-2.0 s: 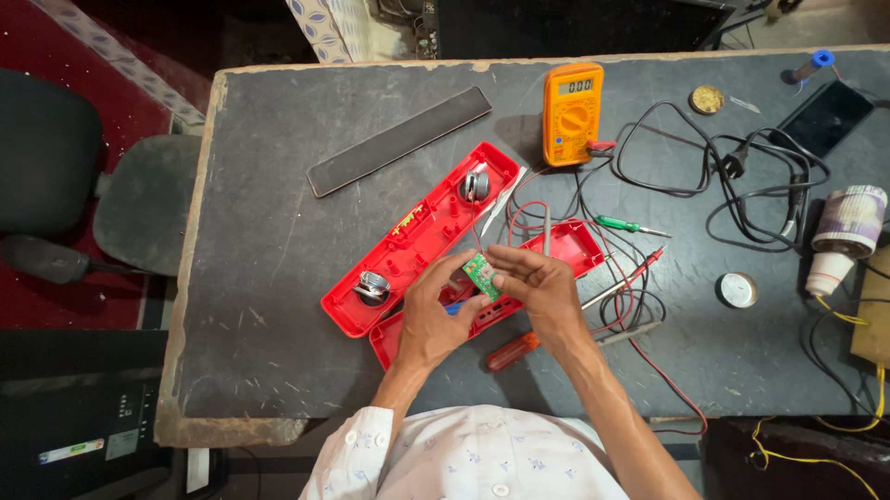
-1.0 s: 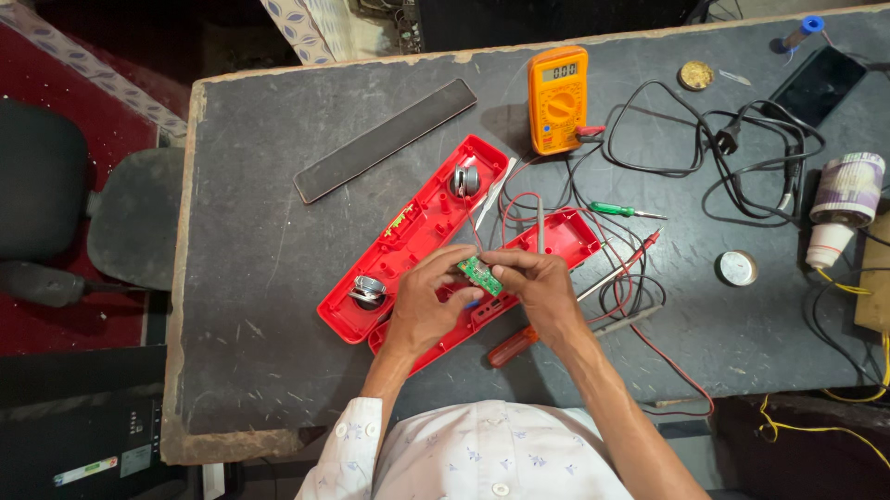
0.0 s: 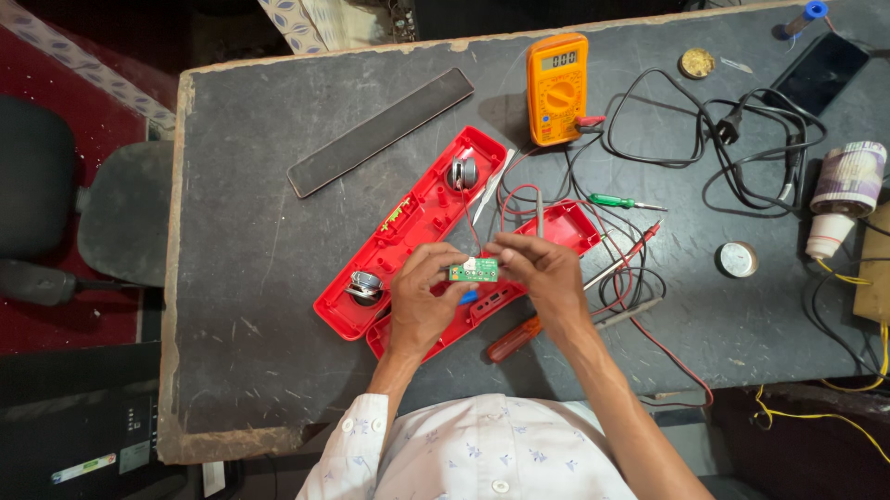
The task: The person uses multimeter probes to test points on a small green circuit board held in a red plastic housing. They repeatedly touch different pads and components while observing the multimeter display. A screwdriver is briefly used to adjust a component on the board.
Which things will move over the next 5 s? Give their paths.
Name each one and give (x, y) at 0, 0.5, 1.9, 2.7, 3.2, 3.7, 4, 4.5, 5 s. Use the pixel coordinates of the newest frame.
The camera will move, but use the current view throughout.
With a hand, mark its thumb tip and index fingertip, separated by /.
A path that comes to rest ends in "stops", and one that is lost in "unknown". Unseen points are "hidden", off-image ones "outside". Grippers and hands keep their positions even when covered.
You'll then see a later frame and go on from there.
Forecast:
grey multimeter probe with red lead: (540, 219) (540, 219) (478, 307) (470, 314) (470, 314) (465, 308) (467, 313) (497, 337) (523, 365)
grey multimeter probe with black lead: (626, 314) (626, 314) (626, 314) (623, 320) (644, 316) (560, 315) (576, 292) (813, 242) (514, 334)
left hand: (474, 284)/(469, 256) (476, 288)/(467, 261) (464, 307)/(469, 277) (466, 309)/(465, 292) (461, 309)/(462, 298) (454, 300)/(455, 298) (454, 299)/(457, 300) (495, 343)/(487, 321) (503, 394)/(508, 377)
right hand: (505, 254)/(498, 236) (585, 258)/(583, 244) (489, 324)/(486, 307) (587, 326)/(599, 352) (640, 333)/(627, 333) (517, 313)/(515, 301) (539, 301)/(535, 307) (758, 268)/(740, 246) (518, 369)/(518, 334)

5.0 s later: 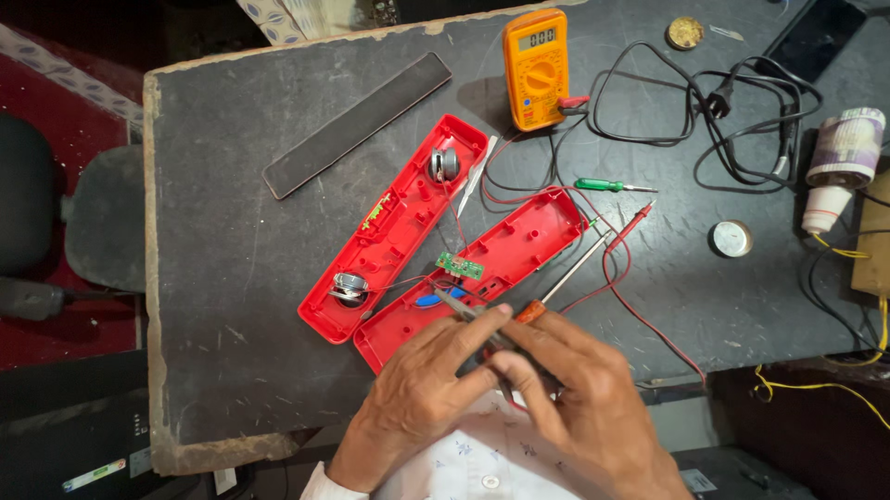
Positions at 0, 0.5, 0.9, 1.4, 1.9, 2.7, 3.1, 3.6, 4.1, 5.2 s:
grey multimeter probe with red lead: (494, 364) (467, 325) (523, 312) (576, 282) (606, 312) (574, 283) (502, 280) (502, 264) (495, 263) (529, 280)
grey multimeter probe with black lead: (487, 331) (467, 339) (484, 304) (315, 238) (329, 230) (387, 254) (383, 256) (395, 263) stops
left hand: (488, 383)/(492, 367) (471, 349)/(477, 322) (491, 319)/(489, 300) (322, 256)/(299, 206) (340, 236)/(355, 245) (419, 248)/(422, 243) (408, 251)/(413, 250) (436, 267)/(433, 256) (433, 262)/(432, 253) (431, 261)/(427, 253)
right hand: (501, 359)/(499, 323) (492, 431)/(505, 373) (560, 340)/(538, 332) (611, 286)/(642, 303) (684, 261)/(635, 286) (533, 261)/(554, 259) (469, 273)/(484, 262) (476, 265)/(484, 249) (470, 265)/(475, 244) (491, 270)/(483, 262)

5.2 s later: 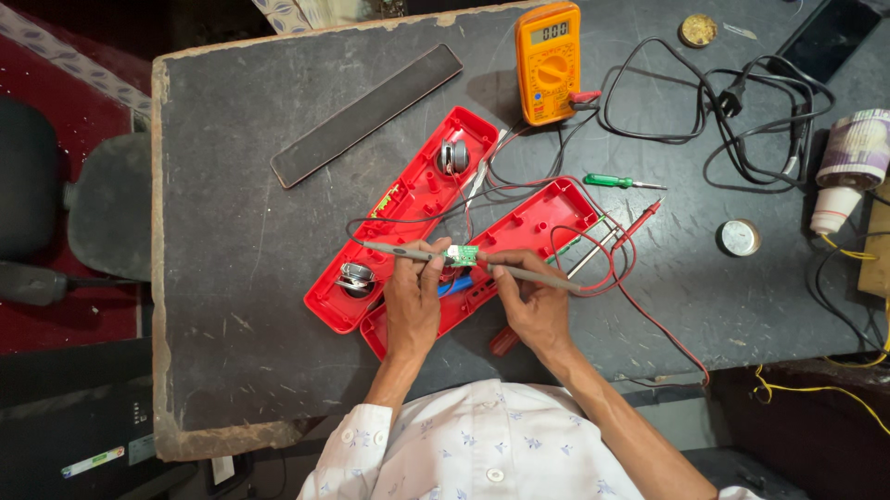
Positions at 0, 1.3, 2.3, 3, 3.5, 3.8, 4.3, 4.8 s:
grey multimeter probe with red lead: (533, 276) (517, 290) stops
grey multimeter probe with black lead: (403, 251) (415, 265) (419, 263) stops
left hand: (437, 256)/(432, 248) (447, 264)/(445, 245) stops

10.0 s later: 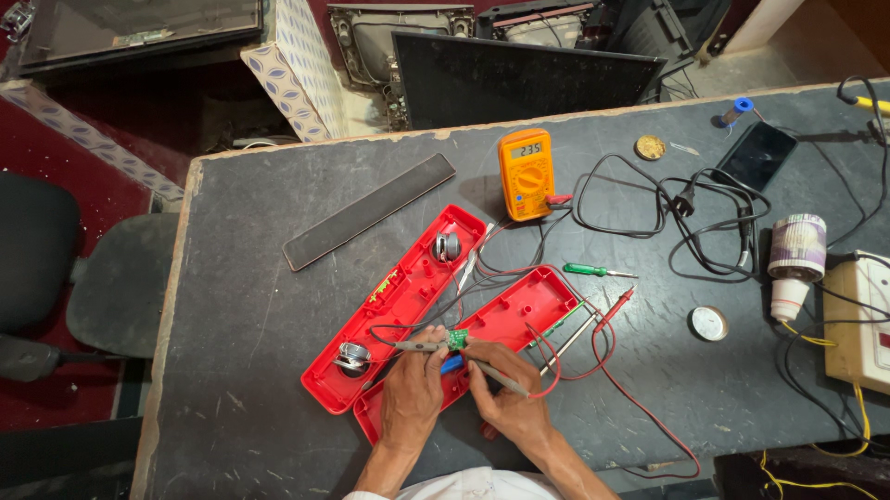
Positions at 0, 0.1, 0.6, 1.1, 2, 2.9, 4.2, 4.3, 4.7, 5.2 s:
grey multimeter probe with red lead: (501, 378) (500, 378) (499, 376) (499, 375) (504, 376) (504, 373) (514, 364) (519, 362) (522, 359) (513, 361)
grey multimeter probe with black lead: (419, 346) (418, 346) (417, 345) (418, 345) (393, 336) (386, 324) (375, 325) (374, 325) (372, 328) (371, 339)
left hand: (441, 350)/(436, 333) (441, 351)/(437, 331) (441, 351)/(436, 332) (439, 351)/(438, 335) (424, 339)/(418, 336) (421, 331)/(414, 329) (407, 328)/(407, 328) (408, 330)/(408, 330) (405, 333)/(407, 335) (403, 348)/(407, 344)
right hand: (474, 365)/(469, 350) (474, 366)/(469, 349) (472, 365)/(467, 350) (472, 363)/(467, 348) (472, 360)/(469, 351) (472, 357)/(468, 346) (484, 350)/(479, 341) (489, 348)/(484, 339) (491, 346)/(486, 337) (471, 354)/(482, 326)

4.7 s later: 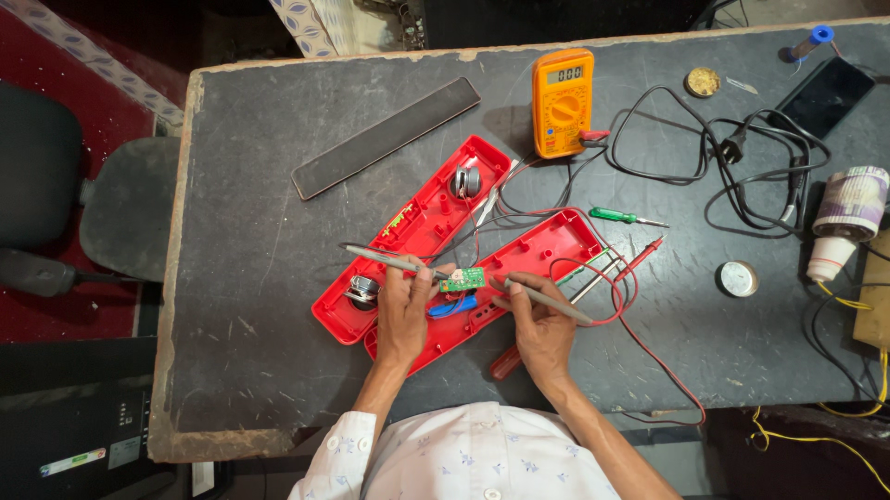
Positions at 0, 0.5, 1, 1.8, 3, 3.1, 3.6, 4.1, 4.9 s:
grey multimeter probe with black lead: (391, 260) (390, 271) (391, 279) (397, 280) stops
left hand: (425, 267)/(426, 269) (423, 281)/(427, 278) (424, 291)/(427, 283) (434, 291)/(435, 282) (434, 278)/(427, 274) (439, 279)/(427, 274) (460, 287)/(435, 274) (451, 282)/(449, 275) (451, 282)/(447, 276)
right hand: (515, 285)/(510, 276) (493, 293)/(505, 264) (493, 296)/(507, 269) (491, 295)/(504, 272) (492, 296)/(503, 273) (492, 296)/(503, 273) (490, 297)/(501, 272) (493, 297)/(503, 273) (517, 291)/(513, 274)

